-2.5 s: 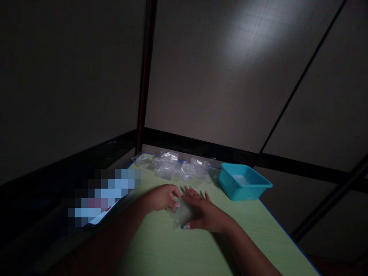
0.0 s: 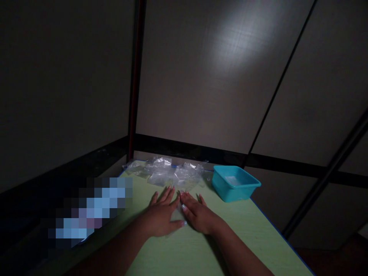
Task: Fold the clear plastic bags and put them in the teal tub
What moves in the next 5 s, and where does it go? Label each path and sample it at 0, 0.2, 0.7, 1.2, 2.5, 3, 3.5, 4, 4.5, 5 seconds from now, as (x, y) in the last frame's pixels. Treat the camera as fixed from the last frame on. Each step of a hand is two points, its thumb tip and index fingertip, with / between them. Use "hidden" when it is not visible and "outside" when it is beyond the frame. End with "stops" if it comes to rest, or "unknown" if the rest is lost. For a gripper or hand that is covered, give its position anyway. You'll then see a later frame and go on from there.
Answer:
small clear plastic bag: (177, 215) (177, 216) (179, 215) (181, 207) (184, 205) (184, 205) (184, 206) (186, 205) stops
left hand: (183, 224)/(182, 195) (183, 226)/(181, 196) (185, 226)/(187, 195) (179, 192)/(179, 179) (176, 218)/(176, 203) (175, 214)/(174, 203) (175, 218)/(174, 204) (177, 219)/(180, 202) (178, 220)/(183, 205) (181, 219)/(187, 205)
right hand: (184, 208)/(181, 194) (184, 212)/(181, 195) (183, 212)/(181, 196) (194, 195)/(193, 182) (198, 202)/(193, 198) (199, 202)/(193, 196) (198, 202)/(192, 198) (202, 196)/(204, 200) (197, 202)/(203, 204) (196, 208)/(201, 204)

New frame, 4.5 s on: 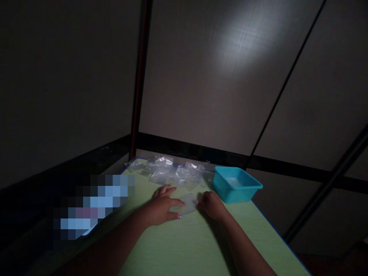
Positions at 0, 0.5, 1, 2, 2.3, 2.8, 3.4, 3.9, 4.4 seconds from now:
left hand: (179, 219)/(183, 204) (181, 218)/(188, 204) (178, 209)/(187, 213) (178, 212)/(186, 215) (178, 212)/(186, 216) (178, 212)/(187, 216) (178, 211)/(187, 214) (181, 214)/(187, 214) (181, 213)/(187, 214)
right hand: (198, 202)/(203, 204) (197, 208)/(202, 204) (207, 186)/(204, 188) (209, 185)/(206, 188) (209, 185)/(205, 188) (205, 185)/(202, 188) (202, 190)/(200, 192) (197, 197)/(199, 200) (194, 206)/(199, 211)

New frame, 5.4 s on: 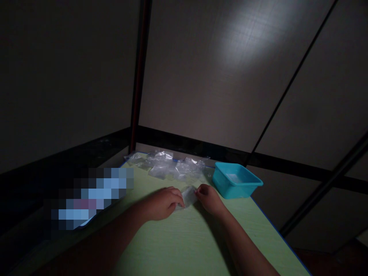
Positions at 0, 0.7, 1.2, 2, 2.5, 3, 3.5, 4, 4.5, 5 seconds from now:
small clear plastic bag: (189, 197) (187, 196) (186, 194) (185, 193) (181, 196) (182, 196) (186, 193) (185, 194) (183, 194) (185, 191)
left hand: (174, 205)/(187, 208) (180, 212)/(188, 209) (180, 214)/(188, 209) (181, 223)/(189, 207) (180, 225)/(189, 208) unknown
right hand: (196, 191)/(198, 195) (190, 189)/(191, 188) (187, 199)/(185, 187) (189, 201)/(183, 183) (185, 204)/(179, 187) (187, 204)/(181, 186) (186, 199)/(188, 189) (189, 194)/(185, 188) (185, 200)/(180, 186) (187, 196)/(182, 184)

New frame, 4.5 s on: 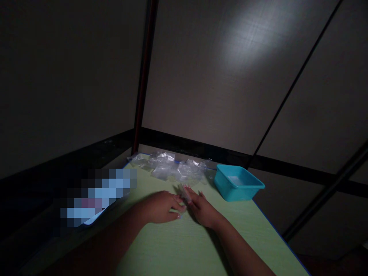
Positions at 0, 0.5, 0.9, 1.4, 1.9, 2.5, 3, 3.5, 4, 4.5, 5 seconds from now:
small clear plastic bag: (185, 195) (187, 192) (188, 192) (186, 196) (183, 199) (181, 201) (181, 201) (181, 199) (182, 200) stops
left hand: (179, 218)/(189, 210) (179, 219)/(190, 205) (184, 221)/(191, 208) (187, 220)/(191, 205) (181, 205)/(184, 200) (173, 193)/(172, 195) (172, 191)/(171, 195) (177, 190)/(179, 188) (183, 190)/(187, 192) (181, 197)/(182, 186) (181, 208)/(184, 190)
right hand: (187, 201)/(182, 187) (189, 197)/(184, 186) (189, 196)/(185, 185) (188, 201)/(181, 188) (191, 203)/(182, 187) (191, 210)/(178, 195) (190, 211)/(177, 196) (191, 211)/(176, 197) (182, 209)/(176, 198) (190, 201)/(186, 186) (184, 208)/(181, 190)

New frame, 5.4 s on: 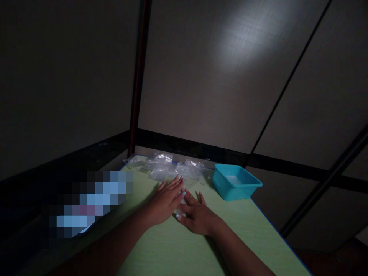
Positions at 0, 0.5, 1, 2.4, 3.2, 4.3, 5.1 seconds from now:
left hand: (182, 196)/(186, 182) (179, 192)/(185, 185) (182, 210)/(177, 202) (182, 209)/(175, 200) (183, 212)/(174, 200) (182, 216)/(174, 197) (159, 167)/(173, 176)
right hand: (178, 219)/(174, 202) (182, 209)/(178, 192) (184, 208)/(179, 193) (182, 213)/(180, 191) (185, 202)/(181, 189) (187, 196)/(184, 184) (201, 184)/(194, 176)

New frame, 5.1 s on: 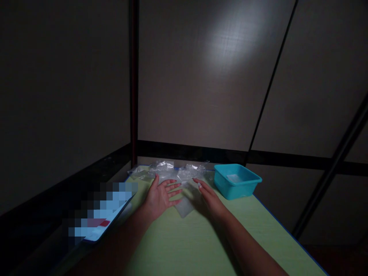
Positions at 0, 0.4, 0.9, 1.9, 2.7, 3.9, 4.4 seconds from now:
small clear plastic bag: (184, 207) (184, 207) (184, 207) (184, 207) (182, 207) (185, 191) (187, 192)
left hand: (160, 174)/(174, 181) (164, 176)/(178, 187) (168, 178)/(179, 190) (170, 180)/(178, 191) (184, 196)/(185, 193) (183, 189)/(185, 186) (185, 191)/(187, 189)
right hand: (200, 185)/(194, 178) (214, 178)/(201, 179) (207, 185)/(200, 191) (189, 204)/(189, 205) (190, 199)/(188, 202) (188, 196)/(184, 197) (189, 196)/(185, 198)

